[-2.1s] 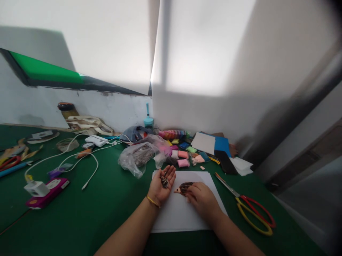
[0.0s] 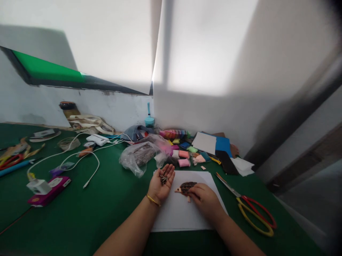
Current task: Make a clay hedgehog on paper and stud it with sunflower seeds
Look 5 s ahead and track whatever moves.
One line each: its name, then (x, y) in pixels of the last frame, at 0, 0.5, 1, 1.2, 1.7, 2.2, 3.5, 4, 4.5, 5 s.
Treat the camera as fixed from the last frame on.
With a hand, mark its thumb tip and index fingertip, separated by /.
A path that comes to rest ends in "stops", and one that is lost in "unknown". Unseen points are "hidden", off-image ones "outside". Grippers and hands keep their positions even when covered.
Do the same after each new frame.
sunflower seed: hidden hidden hidden hidden hidden (185, 175) (191, 191) (192, 191) hidden hidden
left hand: (162, 169)/(167, 165) (162, 169)/(167, 165) (162, 168)/(167, 165) (162, 168)/(168, 166) (166, 170)/(172, 167) (166, 170)/(172, 167) (159, 168)/(164, 165) (160, 168)/(164, 165) (162, 169)/(167, 166) (168, 170)/(176, 168)
right hand: (192, 194)/(188, 194) (191, 194)/(187, 195) (191, 194)/(188, 194) (190, 193)/(187, 196) (184, 189)/(182, 189) (189, 176)/(185, 177) (193, 192)/(191, 194) (195, 191)/(192, 193) (194, 190)/(191, 190) (174, 181)/(171, 181)

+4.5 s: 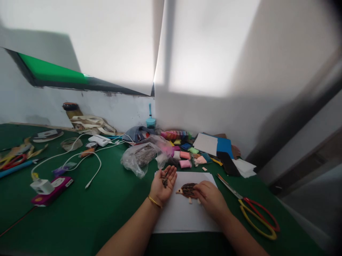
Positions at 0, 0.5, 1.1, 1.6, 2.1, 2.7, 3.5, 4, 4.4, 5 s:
handful of sunflower seeds: (165, 181) (169, 185) (163, 180) (163, 180) (164, 180) (169, 184) (173, 187) (163, 179) stops
left hand: (163, 169)/(168, 167) (169, 171)/(177, 169) (161, 169)/(167, 166) (162, 169)/(167, 166) (162, 169)/(168, 166) (168, 170)/(176, 168) (173, 172)/(184, 172) (160, 169)/(167, 166) stops
right hand: (195, 191)/(193, 191) (175, 182)/(172, 182) (202, 190)/(197, 188) (199, 191)/(195, 192) (197, 191)/(195, 194) (184, 189)/(180, 189) (181, 187)/(177, 186) (202, 192)/(199, 191) (200, 196)/(197, 197) (199, 197)/(196, 197)

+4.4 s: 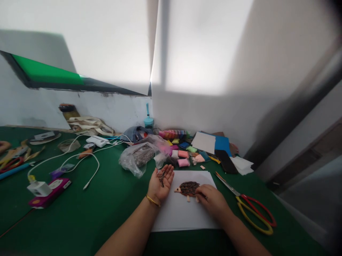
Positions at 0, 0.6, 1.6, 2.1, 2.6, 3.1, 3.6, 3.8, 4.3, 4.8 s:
handful of sunflower seeds: (161, 178) (162, 178) (163, 179) (169, 181) (168, 179) (159, 175) stops
sunflower seed: hidden hidden hidden hidden (189, 177) (199, 188) (198, 191) stops
left hand: (158, 168)/(166, 165) (159, 168)/(166, 166) (160, 168)/(167, 166) (167, 170)/(178, 170) (164, 170)/(175, 167) (155, 168)/(163, 165) stops
right hand: (198, 194)/(195, 195) (197, 195)/(194, 195) (196, 195)/(197, 195) (170, 190)/(170, 192) (192, 179)/(189, 180) (204, 191)/(200, 189) (203, 193)/(198, 193) stops

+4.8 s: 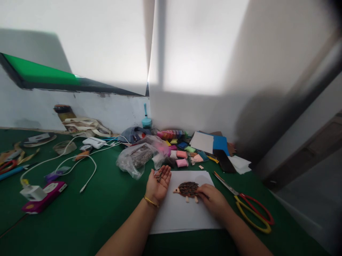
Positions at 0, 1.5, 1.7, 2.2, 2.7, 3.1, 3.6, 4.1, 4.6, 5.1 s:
right hand: (199, 193)/(195, 194) (191, 187)/(190, 188) (190, 186)/(189, 188) (189, 187)/(189, 191) (190, 195)/(188, 190) (187, 194)/(188, 190) (187, 187)/(184, 187) (189, 186)/(187, 187) (188, 188)/(188, 189) (187, 187)/(183, 187)

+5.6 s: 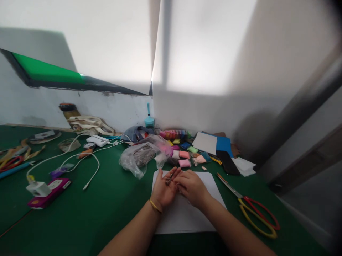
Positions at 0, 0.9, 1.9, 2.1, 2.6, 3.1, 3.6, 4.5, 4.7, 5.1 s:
right hand: (178, 184)/(174, 183) (204, 190)/(201, 190) (201, 194)/(199, 194) (200, 194)/(198, 196) (199, 191)/(199, 194) (174, 192)/(172, 192) (206, 185)/(204, 185) (202, 190)/(199, 192) stops

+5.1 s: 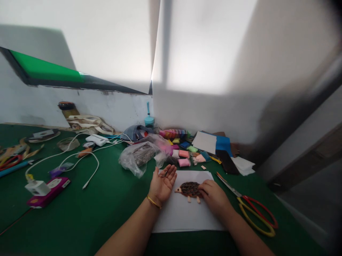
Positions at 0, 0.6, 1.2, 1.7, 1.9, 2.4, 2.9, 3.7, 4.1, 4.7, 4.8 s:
handful of sunflower seeds: (164, 175) (164, 175) (165, 176) (173, 181) (172, 180) (162, 175) stops
sunflower seed: hidden hidden hidden hidden hidden (205, 187) (201, 188) (195, 186) hidden hidden hidden
left hand: (160, 167)/(169, 166) (159, 167)/(169, 166) (161, 167)/(171, 167) (169, 170)/(183, 174) (170, 170)/(184, 175) (159, 166)/(170, 165) stops
right hand: (201, 189)/(197, 191) (202, 190)/(198, 190) (201, 190)/(198, 191) (182, 181)/(177, 177) (180, 181)/(175, 180) (207, 186)/(206, 186) (204, 189)/(202, 189) (198, 186)/(196, 188) (195, 187)/(194, 189) (194, 194)/(195, 192) (193, 193)/(195, 192)

